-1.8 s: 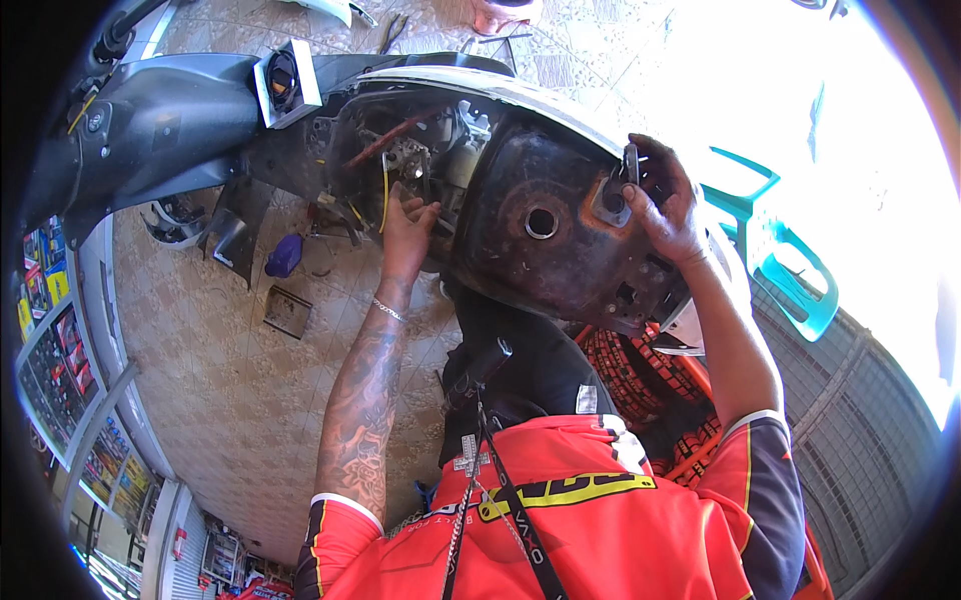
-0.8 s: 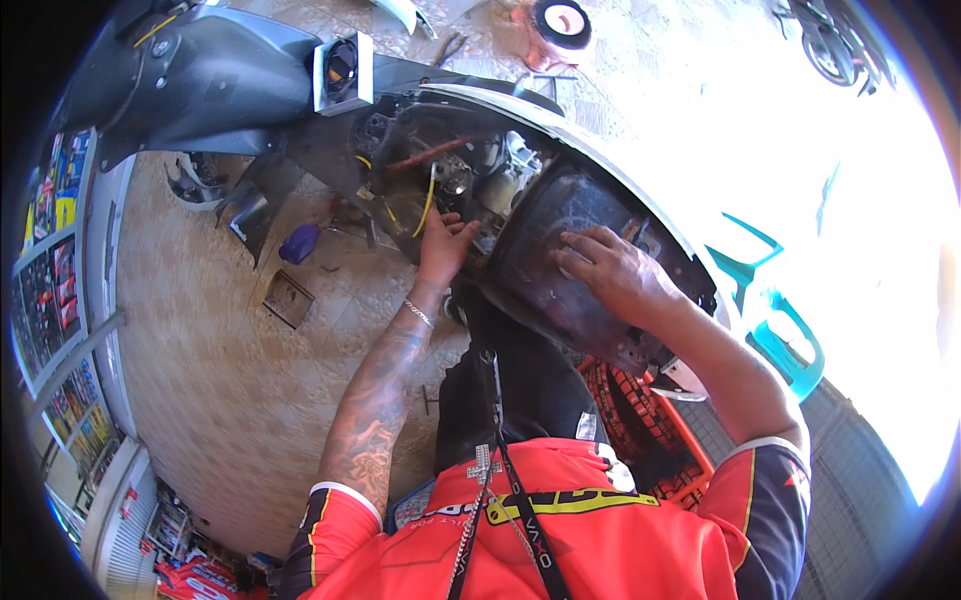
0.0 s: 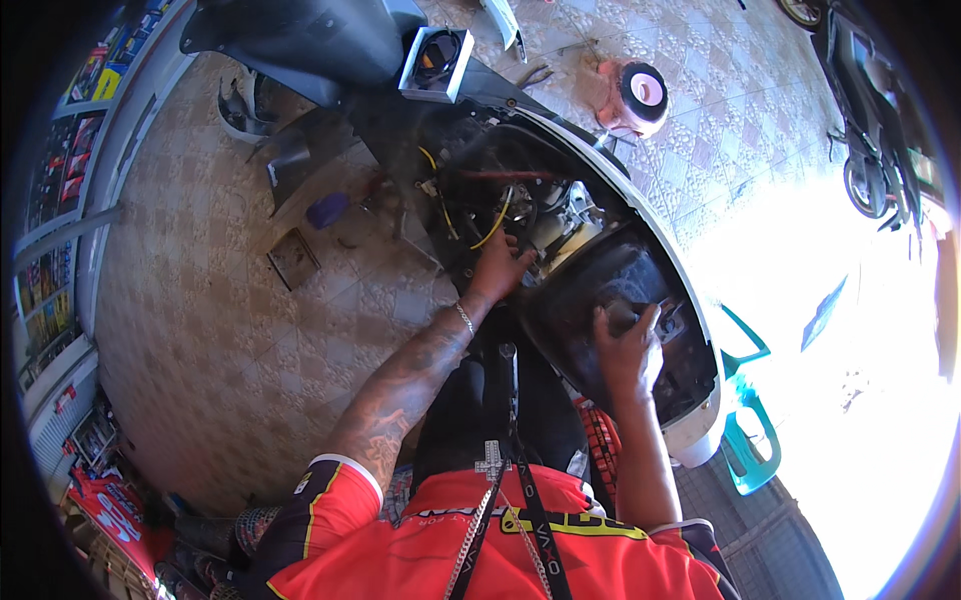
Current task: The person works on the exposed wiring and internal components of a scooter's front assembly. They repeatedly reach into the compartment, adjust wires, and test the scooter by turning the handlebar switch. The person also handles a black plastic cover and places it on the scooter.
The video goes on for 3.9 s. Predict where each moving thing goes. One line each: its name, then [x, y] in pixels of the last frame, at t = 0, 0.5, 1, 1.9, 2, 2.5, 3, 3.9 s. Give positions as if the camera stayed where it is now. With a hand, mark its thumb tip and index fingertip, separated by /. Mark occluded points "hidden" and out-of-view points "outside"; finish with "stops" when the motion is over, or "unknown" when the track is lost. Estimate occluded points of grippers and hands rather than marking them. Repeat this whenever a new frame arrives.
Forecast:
left hand: [532, 252]/[507, 230] [525, 247]/[510, 224] [512, 248]/[500, 215] [517, 240]/[494, 207] [520, 238]/[497, 211] [531, 223]/[521, 226] [523, 211]/[534, 217] [529, 201]/[530, 190]
right hand: [601, 312]/[642, 310] [530, 254]/[533, 249] [498, 240]/[511, 241] [505, 238]/[516, 239] [527, 212]/[520, 205] outside outside outside

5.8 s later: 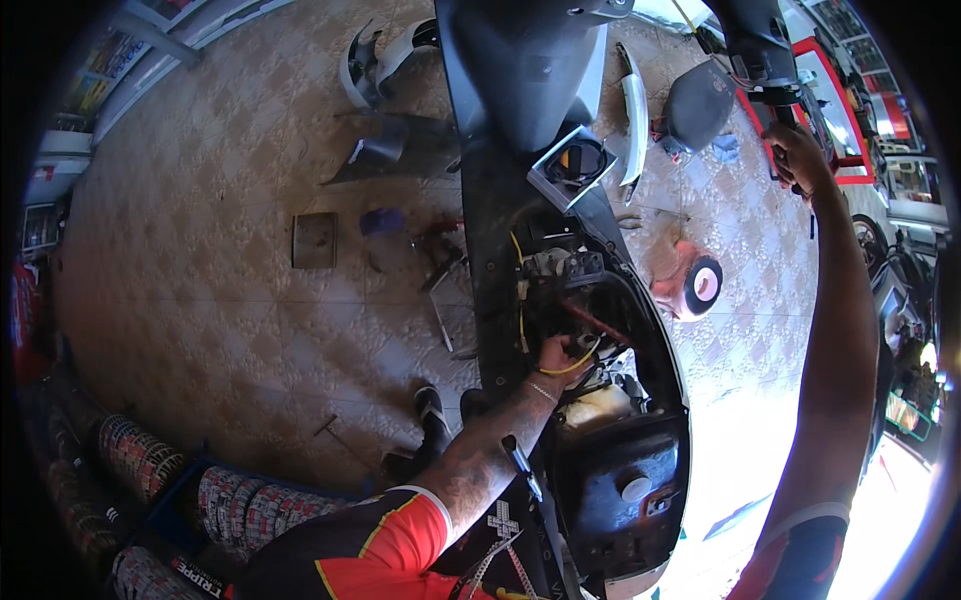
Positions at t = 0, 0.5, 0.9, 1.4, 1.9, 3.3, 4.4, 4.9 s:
left hand: [570, 337]/[584, 334] [595, 343]/[595, 332] [577, 325]/[592, 323] [571, 333]/[583, 329] [579, 327]/[591, 324] [576, 330]/[590, 326] [529, 374]/[535, 377] [412, 437]/[410, 433]
right hand: [768, 129]/[777, 146] [761, 109]/[770, 118] [762, 115]/[767, 133] [764, 128]/[768, 146] [762, 106]/[771, 116] [756, 108]/[752, 104] [737, 122]/[780, 104] [692, 528]/[684, 520]

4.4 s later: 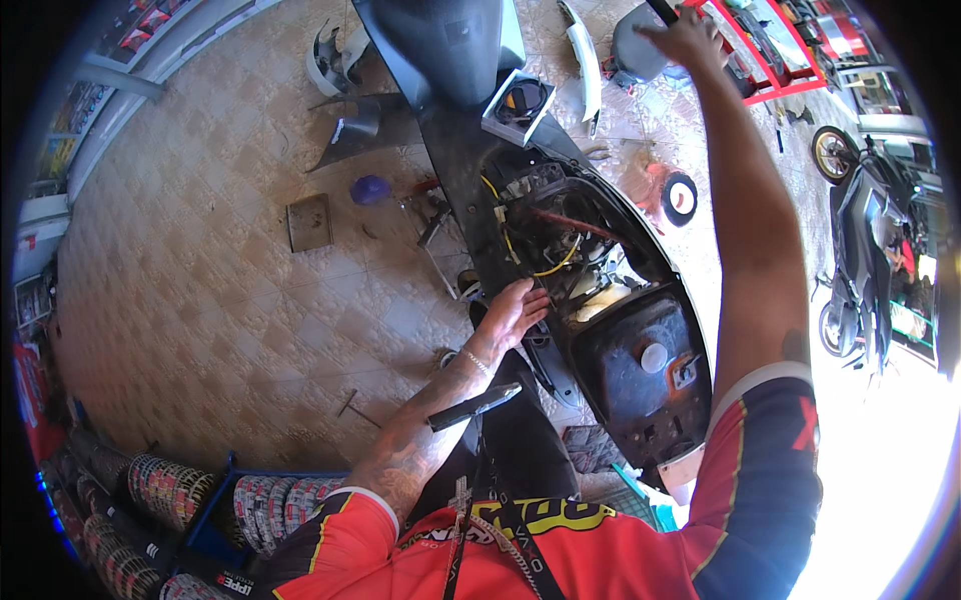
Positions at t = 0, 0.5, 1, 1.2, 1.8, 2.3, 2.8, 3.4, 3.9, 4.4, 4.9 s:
left hand: [528, 282]/[534, 287] [430, 360]/[428, 359] [418, 416]/[411, 414] [427, 418]/[418, 411] [480, 443]/[436, 419] [532, 415]/[494, 387] [508, 425]/[474, 391] [396, 449]/[360, 421] [393, 439]/[368, 418] [397, 454]/[368, 424] [392, 464]/[358, 438]
right hand: [648, 29]/[682, 8] [721, 419]/[711, 417] [711, 425]/[700, 422] [703, 425]/[709, 407] [703, 420]/[717, 396] [688, 441]/[705, 417] [669, 440]/[683, 418] [672, 430]/[671, 418] [671, 439]/[670, 424] [675, 445]/[671, 428] [676, 433]/[675, 411]

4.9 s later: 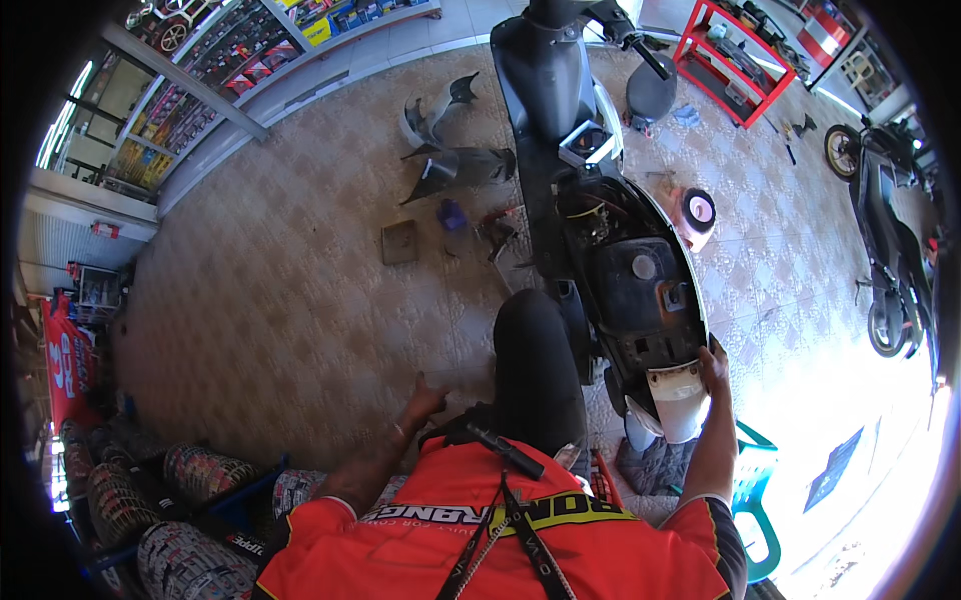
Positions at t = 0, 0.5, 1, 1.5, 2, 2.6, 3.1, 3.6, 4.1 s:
left hand: [451, 388]/[424, 371] [447, 392]/[425, 374] [438, 395]/[416, 378] [432, 401]/[412, 390] [440, 409]/[422, 404] [456, 400]/[438, 395] [460, 389]/[447, 390] [463, 392]/[445, 378] [447, 397]/[442, 386]
right hand: [704, 349]/[701, 333] [701, 354]/[703, 334] [710, 348]/[712, 333] [621, 261]/[628, 247] [588, 235]/[587, 227] [580, 220]/[578, 208] [575, 215]/[572, 202] [636, 253]/[648, 244] [635, 296]/[667, 268]

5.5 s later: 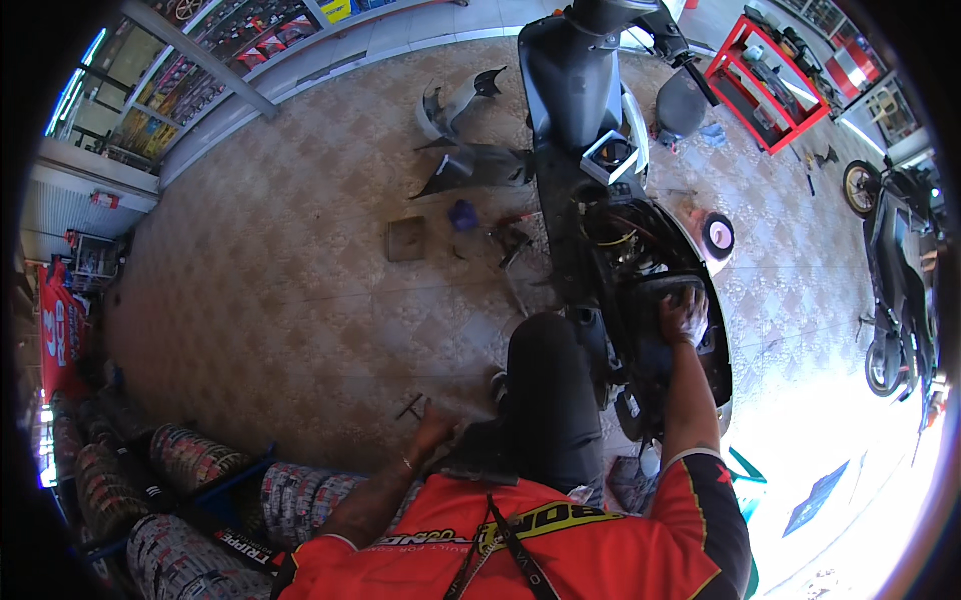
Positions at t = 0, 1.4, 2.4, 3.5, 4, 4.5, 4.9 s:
left hand: [460, 420]/[434, 398] [456, 428]/[458, 418] [489, 409]/[467, 390] [488, 391]/[473, 367] [464, 427]/[463, 410] [465, 400]/[438, 387] [502, 358]/[464, 346]
right hand: [670, 298]/[688, 287] [673, 298]/[692, 286] [677, 299]/[695, 290] [671, 307]/[691, 291] [677, 249]/[700, 236] [669, 73]/[677, 72] [666, 75]/[676, 85]

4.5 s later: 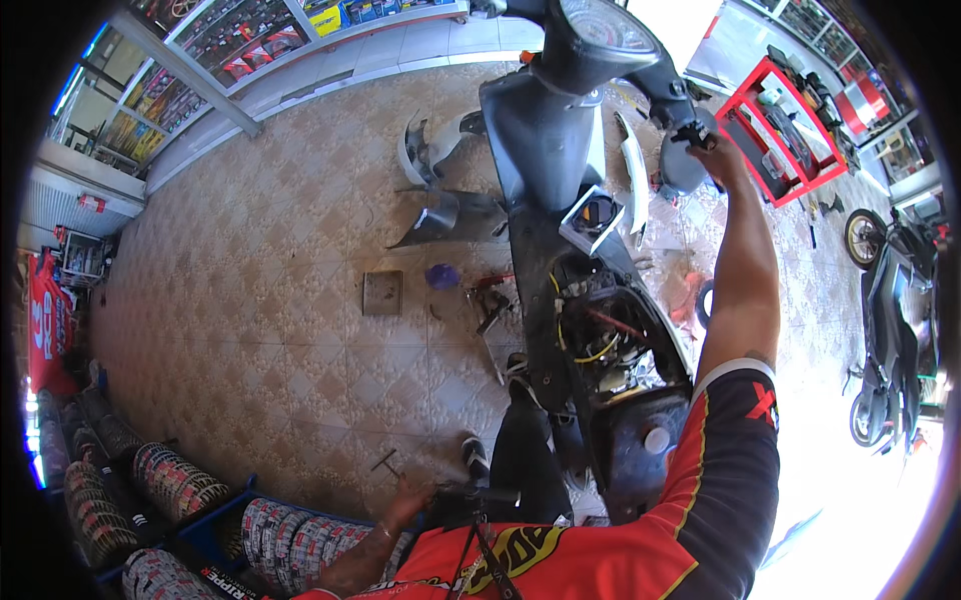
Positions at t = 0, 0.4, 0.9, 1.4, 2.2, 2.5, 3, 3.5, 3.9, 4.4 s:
left hand: [431, 492]/[406, 472] [468, 460]/[431, 440] [451, 483]/[419, 466] [482, 482]/[447, 464] [473, 479]/[442, 465] [478, 464]/[448, 447] [485, 458]/[455, 444] [490, 468]/[461, 445] [476, 474]/[451, 458] [488, 472]/[469, 456]

